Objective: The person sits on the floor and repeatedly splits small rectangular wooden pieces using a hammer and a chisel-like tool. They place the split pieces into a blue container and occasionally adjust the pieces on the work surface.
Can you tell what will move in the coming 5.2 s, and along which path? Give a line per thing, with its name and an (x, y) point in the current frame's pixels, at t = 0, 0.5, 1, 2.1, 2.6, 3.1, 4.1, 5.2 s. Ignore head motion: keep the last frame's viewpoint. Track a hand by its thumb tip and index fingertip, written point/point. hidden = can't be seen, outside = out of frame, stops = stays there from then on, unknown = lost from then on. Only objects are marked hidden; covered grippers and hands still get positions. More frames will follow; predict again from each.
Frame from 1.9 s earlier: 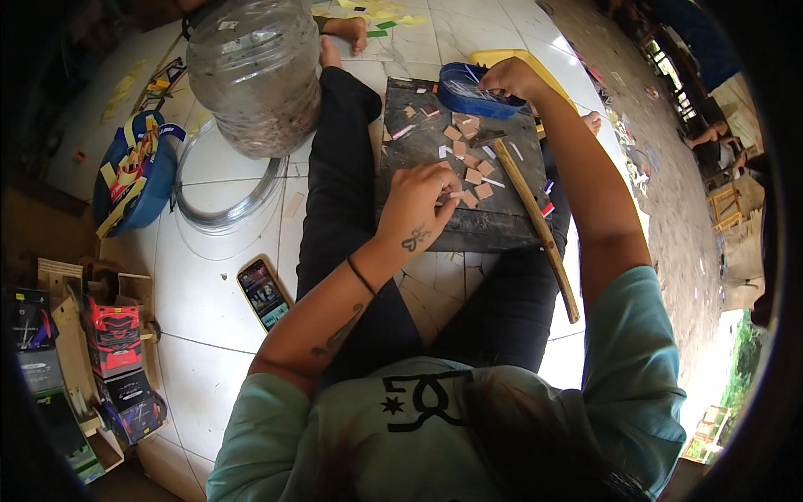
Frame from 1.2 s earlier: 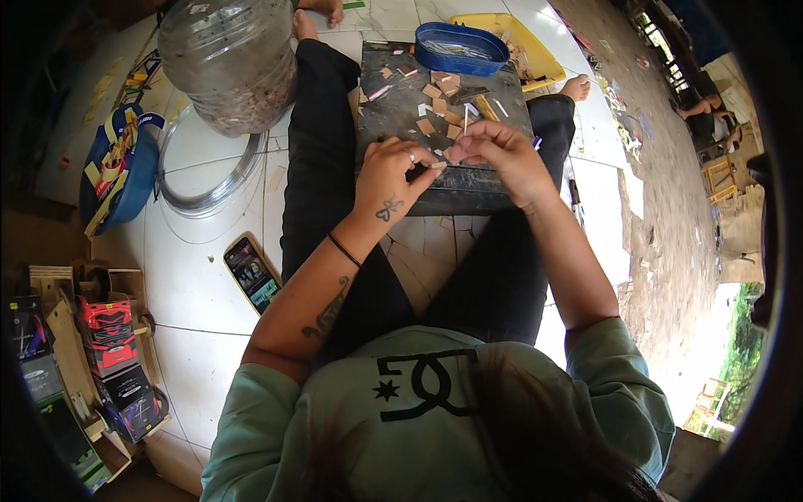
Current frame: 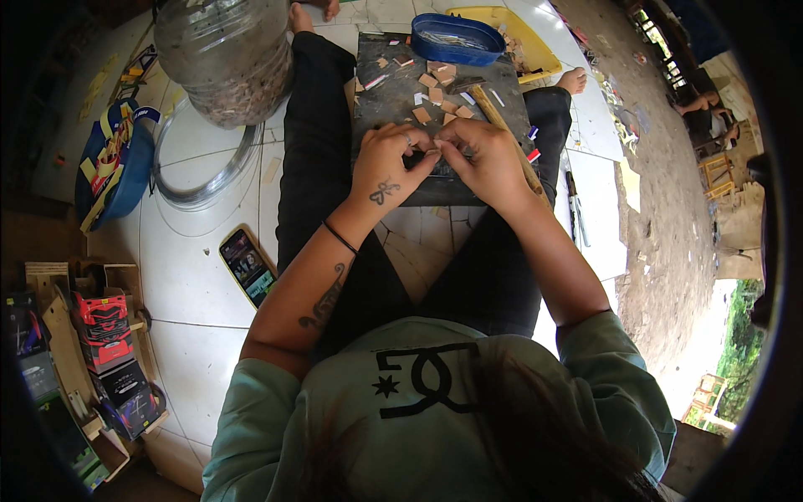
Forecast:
left hand: (437, 156)/(428, 151) (442, 147)/(437, 147) (444, 148)/(435, 148) (260, 290)/(248, 270) (265, 284)/(251, 264) (253, 275)/(232, 256) (431, 165)/(424, 143) (439, 142)/(433, 144)
right hand: (442, 147)/(443, 138) (459, 162)/(461, 137) (450, 143)/(450, 135) (451, 131)/(455, 129) (451, 133)/(454, 129) (450, 135)/(454, 133) (443, 135)/(445, 130) (555, 281)/(555, 250)

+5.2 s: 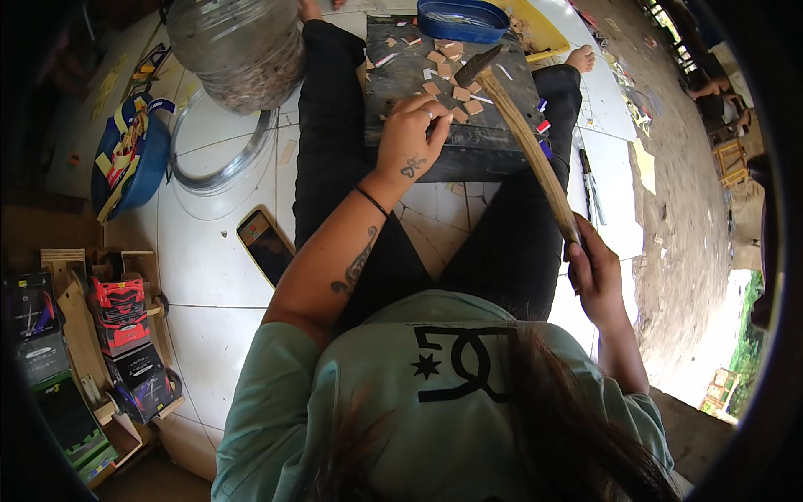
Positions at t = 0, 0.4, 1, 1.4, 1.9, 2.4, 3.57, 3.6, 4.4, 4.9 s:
wooden-handled hammer: (532, 151) (539, 150) (528, 158) (522, 117) (518, 116) (518, 116) (543, 132) (545, 131) (524, 153) (527, 158)
left hand: (449, 115)/(443, 117) (448, 115)/(443, 117) (447, 121)/(443, 121) (449, 120)/(444, 121) (476, 161)/(468, 162) (482, 167)/(477, 163) (463, 105)/(457, 106) (462, 105)/(456, 106) (450, 119)/(441, 121) (449, 121)/(445, 120)
right hand: (570, 251)/(570, 220) (576, 258)/(580, 217) (565, 249)/(567, 214) (552, 182)/(554, 150) (489, 141)/(484, 141) (512, 136)/(499, 140) (553, 176)/(556, 145) (557, 180)/(560, 149) (574, 240)/(571, 189) (579, 238)/(572, 189)

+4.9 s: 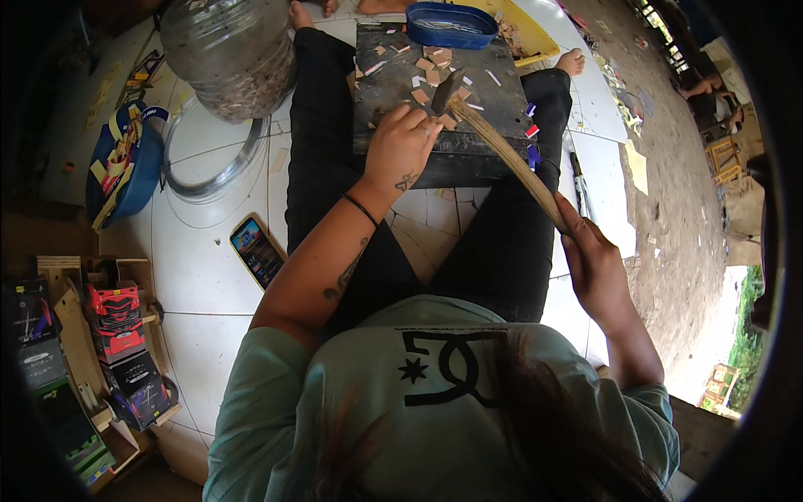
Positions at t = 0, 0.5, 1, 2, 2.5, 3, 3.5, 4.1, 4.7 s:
wooden-handled hammer: (514, 163) (516, 163) (516, 121) (523, 151) stops
short metal wire pin: hidden hidden hidden hidden hidden hidden hidden (471, 3) (445, 126)
left hand: (438, 127)/(433, 126) (439, 130)/(436, 126) (452, 136)/(447, 125) (375, 130)/(382, 138) (442, 119)/(444, 93) (450, 111)/(452, 96) (438, 133)/(434, 121) (440, 140)/(432, 134) (439, 140)/(431, 133)
right hand: (568, 241)/(560, 192) (570, 239)/(565, 192) (540, 168)/(542, 137) (564, 48)/(553, 44) (454, 33)/(450, 27) (447, 31)/(448, 31) (454, 33)/(452, 31) (473, 14)/(469, 16) (450, 122)/(457, 122)

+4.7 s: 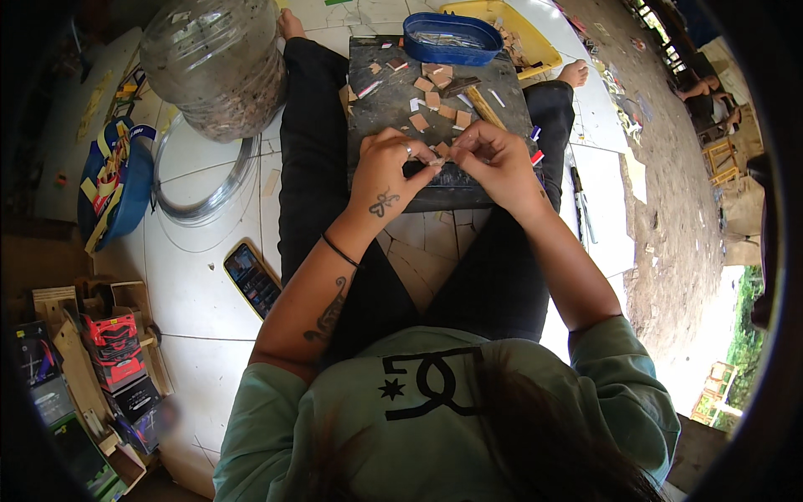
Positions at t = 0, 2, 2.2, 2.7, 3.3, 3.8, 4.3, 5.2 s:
wooden-handled hammer: (489, 115) (489, 115) (489, 115) (489, 115) (523, 167) (533, 209) (529, 205) (497, 107)
small brown wooden piece: (437, 162) (439, 160) (439, 161) (436, 160) (439, 151) (440, 151) (439, 149) (453, 159)
left hand: (438, 170)/(431, 162) (438, 170)/(431, 161) (439, 169)/(430, 161) (437, 164)/(430, 155) (442, 154)/(433, 157) (441, 155)/(432, 157) (437, 153)/(429, 157) (452, 165)/(452, 170)
right hand: (451, 151)/(459, 151) (451, 154)/(453, 152) (450, 154)/(452, 151) (445, 156)/(446, 151) (536, 211)/(545, 183) (567, 285)/(568, 245) (566, 277)/(568, 241) (455, 145)/(453, 147)

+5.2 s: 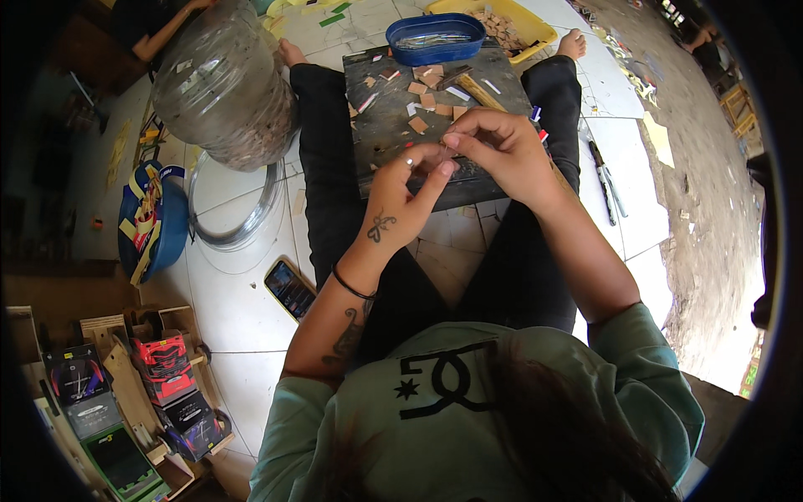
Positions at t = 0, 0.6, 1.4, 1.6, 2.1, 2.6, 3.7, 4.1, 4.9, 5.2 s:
wooden-handled hammer: (484, 97) (484, 97) (526, 144) (534, 135) (537, 163) (540, 152) (476, 106) stops
small brown wooden piece: (449, 154) (445, 148) (447, 144) (446, 143) (444, 143) (441, 139) (445, 168) (413, 152) (452, 154) (450, 162)
short metal wire pin: hidden (450, 139) hidden hidden hidden hidden (450, 148) (481, 112) (461, 132) (457, 145)
left hand: (449, 160)/(452, 165) (447, 159)/(455, 170) (446, 148)/(443, 150) (446, 145)/(439, 147) (443, 144)/(440, 150) (443, 141)/(436, 142) (454, 173)/(457, 167) (427, 159)/(427, 155) (446, 163)/(448, 156) (451, 168)/(449, 159)
right hand: (446, 141)/(446, 143) (450, 131)/(450, 142) (550, 191)/(555, 159) (567, 214)/(566, 183) (598, 264)/(594, 222) (592, 244)/(590, 205) (455, 147)/(453, 141) (497, 109)/(488, 107) (471, 137)/(465, 129) (468, 143)/(463, 133)

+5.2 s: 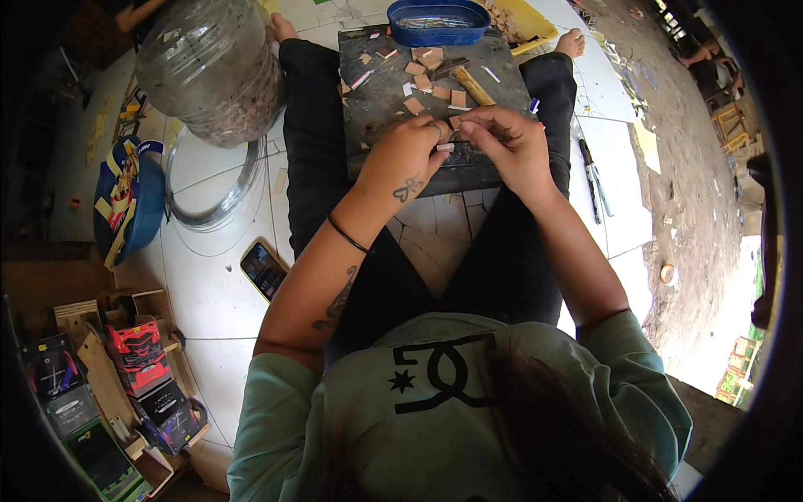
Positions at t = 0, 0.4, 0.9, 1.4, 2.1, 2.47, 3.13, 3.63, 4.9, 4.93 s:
wooden-handled hammer: (477, 92) (477, 92) (477, 92) (477, 92) (477, 92) (519, 137) (552, 173) (553, 158) (503, 104) (503, 104)
small brown wooden piece: (444, 147) (447, 150) (444, 142) (446, 143) (452, 137) (452, 138) (450, 137) (449, 137) (462, 157) (460, 154)
short metal wire pin: (454, 129) (454, 135) (450, 132) (449, 134) hidden hidden hidden hidden (462, 166) (461, 163)
left hand: (445, 153)/(444, 144) (447, 157)/(444, 150) (447, 152)/(444, 142) (447, 152)/(441, 144) (453, 143)/(448, 139) (454, 140)/(448, 141) (452, 141)/(447, 141) (448, 140)/(444, 139) (460, 175)/(465, 186) (460, 174)/(465, 184)
right hand: (465, 129)/(461, 118) (466, 133)/(461, 122) (462, 132)/(457, 123) (461, 133)/(456, 123) (461, 135)/(460, 121) (535, 176)/(541, 145) (588, 260)/(592, 219) (582, 230)/(584, 194) (465, 143)/(457, 157) (463, 142)/(456, 156)

